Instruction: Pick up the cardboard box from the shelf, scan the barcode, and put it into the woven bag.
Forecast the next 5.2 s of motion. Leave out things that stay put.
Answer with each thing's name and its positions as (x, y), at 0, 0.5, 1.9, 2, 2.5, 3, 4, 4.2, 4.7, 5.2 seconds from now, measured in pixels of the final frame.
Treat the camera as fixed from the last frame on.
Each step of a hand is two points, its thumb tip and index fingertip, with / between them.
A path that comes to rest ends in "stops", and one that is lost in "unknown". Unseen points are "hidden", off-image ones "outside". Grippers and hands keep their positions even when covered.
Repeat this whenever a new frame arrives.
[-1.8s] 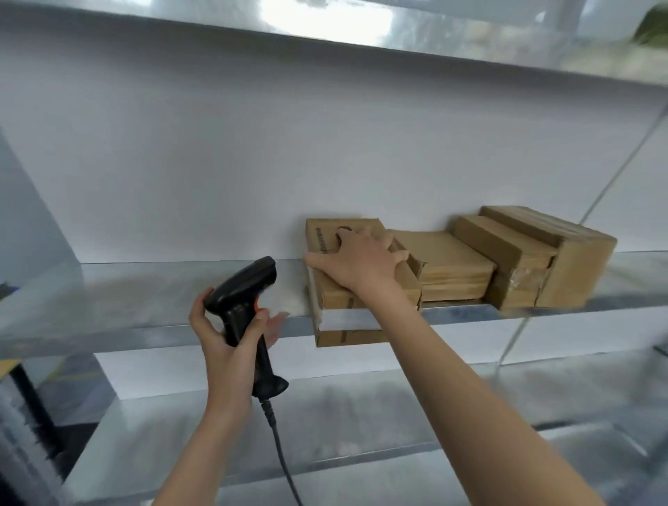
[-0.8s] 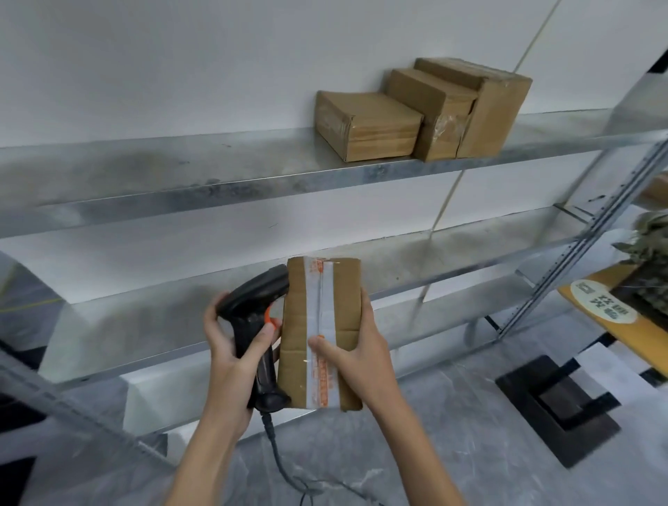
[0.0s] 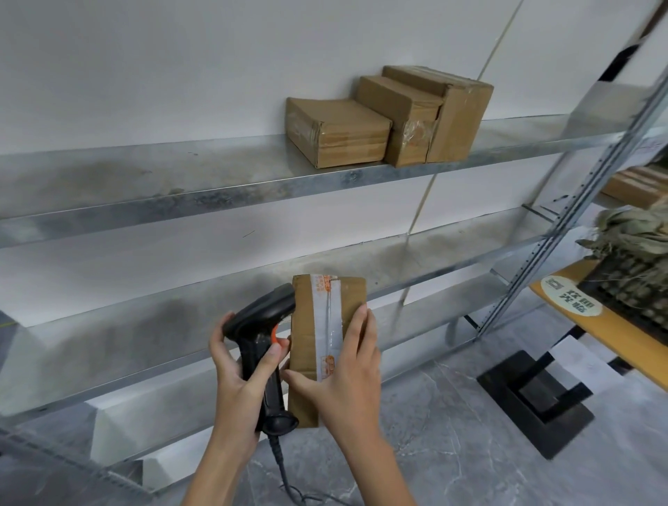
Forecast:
black handheld barcode scanner: (257, 336) (249, 333) (220, 370) (218, 371) (212, 367) (210, 364) (354, 314) (391, 300) (512, 298) (572, 264)
cardboard box with white and orange tape: (327, 344) (325, 342) (317, 318) (317, 319) (313, 315) (314, 315) (414, 365) (466, 354) (586, 338) (629, 300)
left hand: (282, 349)/(240, 308) (273, 346)/(234, 305) (238, 387)/(212, 331) (237, 387)/(210, 332) (228, 383)/(201, 332) (227, 380)/(199, 330) (373, 326)/(349, 288) (408, 311)/(389, 276) (527, 307)/(510, 276) (582, 274)/(573, 246)
right hand: (279, 368)/(368, 303) (305, 360)/(340, 304) (326, 336)/(356, 293) (325, 337)/(354, 293) (322, 333)/(351, 290) (324, 333)/(353, 288) (424, 388)/(459, 354) (479, 381)/(513, 349) (585, 352)/(639, 343) (636, 312)/outside

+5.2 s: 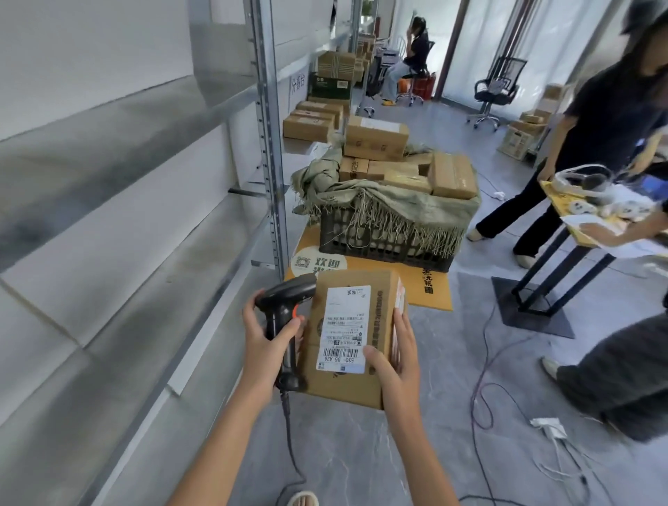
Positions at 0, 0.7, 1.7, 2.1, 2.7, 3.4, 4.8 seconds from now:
black handheld barcode scanner: (281, 313) (303, 202) (326, 122) (326, 136) (315, 137) (301, 134) outside
cardboard box with white and orange tape: (352, 336) (356, 211) (369, 129) (367, 128) (360, 143) (374, 138) hidden
left hand: (298, 316)/(266, 289) (314, 209)/(297, 183) (335, 128)/(318, 110) (333, 144)/(319, 123) (324, 141)/(306, 128) (309, 143)/(297, 117) outside
right hand: (365, 348)/(395, 307) (366, 222)/(386, 199) (371, 151)/(394, 117) (376, 112)/(394, 107) (354, 139)/(355, 134) (333, 132)/(332, 123) (141, 493)/(68, 488)

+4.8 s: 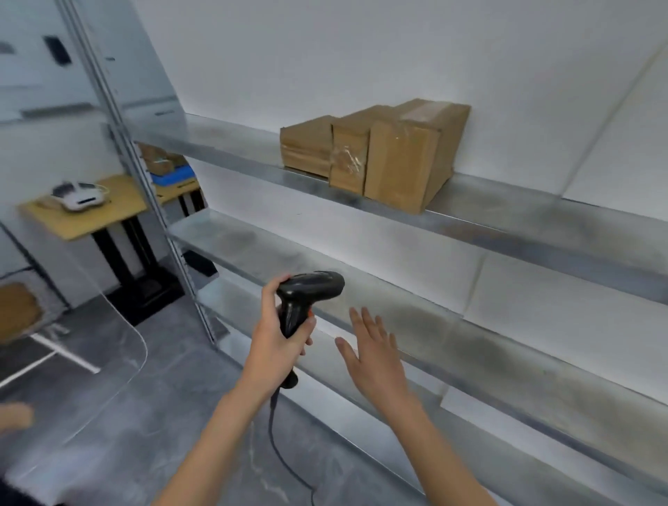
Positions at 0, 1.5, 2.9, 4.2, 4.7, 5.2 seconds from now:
black handheld barcode scanner: (300, 303) (225, 153) (225, 148) (205, 229) (185, 223) (200, 239)
cardboard box with scribbled blue and white label: hidden (302, 134) (283, 155) (241, 259) (247, 248) (256, 237)
left hand: (311, 316)/(296, 276) (237, 163)/(214, 135) (234, 154)/(217, 134) (216, 243)/(201, 207) (195, 237)/(182, 203) (205, 255)/(202, 219)
right hand: (339, 335)/(352, 305) (273, 158)/(288, 136) (251, 127)/(305, 134) (218, 250)/(272, 256) (245, 259)/(274, 242) (247, 253)/(273, 235)

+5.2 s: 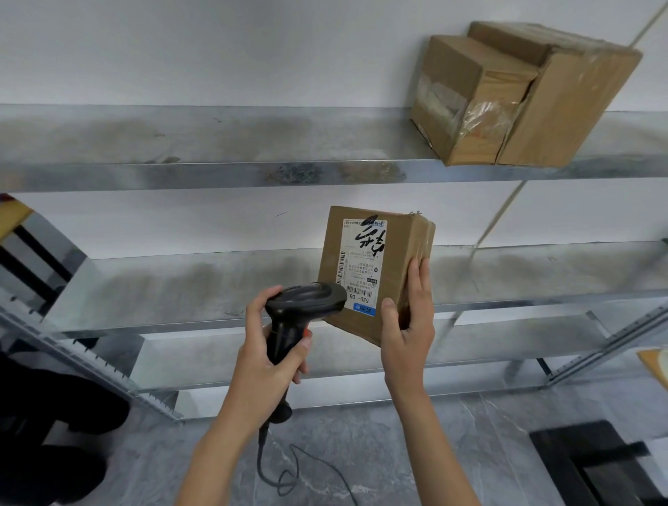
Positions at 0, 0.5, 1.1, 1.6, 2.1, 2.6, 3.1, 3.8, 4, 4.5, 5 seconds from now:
black handheld barcode scanner: (293, 320) (296, 321) (295, 319) (287, 319) (318, 324) (469, 320) outside outside outside outside outside
cardboard box with scribbled blue and white label: (376, 273) (381, 274) (384, 273) (380, 275) (423, 332) (572, 394) outside outside outside outside outside
left hand: (307, 337)/(284, 289) (307, 338)/(287, 290) (305, 338)/(285, 289) (296, 340)/(275, 292) (324, 343)/(313, 298) (468, 340)/(478, 296) outside outside outside outside outside
right hand: (390, 301)/(417, 259) (390, 299)/(419, 260) (389, 298)/(419, 259) (389, 302)/(414, 261) (436, 360)/(466, 324) (590, 428)/(656, 413) outside outside outside outside outside

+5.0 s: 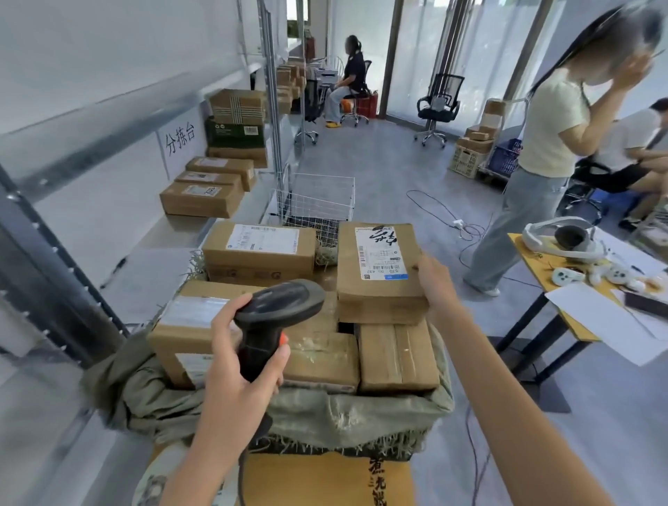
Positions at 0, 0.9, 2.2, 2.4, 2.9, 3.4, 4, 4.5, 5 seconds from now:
black handheld barcode scanner: (268, 323) (292, 308) (246, 317) (230, 321) (262, 333) (264, 341) (182, 336) (144, 344) (45, 377)
cardboard box with scribbled blue and white label: (380, 271) (356, 266) (331, 318) (324, 325) (322, 325) (326, 295) (250, 242) (231, 267) (248, 257)
left hand: (284, 349)/(260, 304) (306, 330)/(288, 288) (264, 334)/(229, 298) (249, 337)/(211, 302) (280, 343)/(245, 312) (287, 354)/(242, 325) (213, 341)/(153, 317) (180, 352)/(114, 327) (97, 385)/(10, 359)
right hand: (415, 263)/(398, 259) (362, 304)/(363, 247) (340, 325)/(374, 274) (336, 332)/(365, 276) (339, 332)/(362, 288) (353, 313)/(365, 262) (280, 258)/(248, 219) (250, 296)/(229, 268) (174, 325)/(160, 270)

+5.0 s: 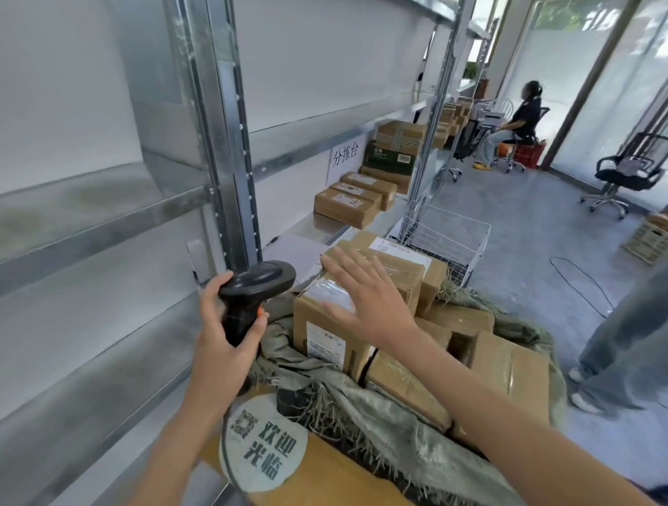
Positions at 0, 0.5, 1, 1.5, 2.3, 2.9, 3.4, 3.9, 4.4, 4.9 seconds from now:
black handheld barcode scanner: (247, 298) outside hidden hidden hidden hidden hidden hidden hidden hidden
left hand: (267, 318)/(240, 279) outside unknown
right hand: (320, 299)/(323, 254) (111, 463)/(100, 392) unknown

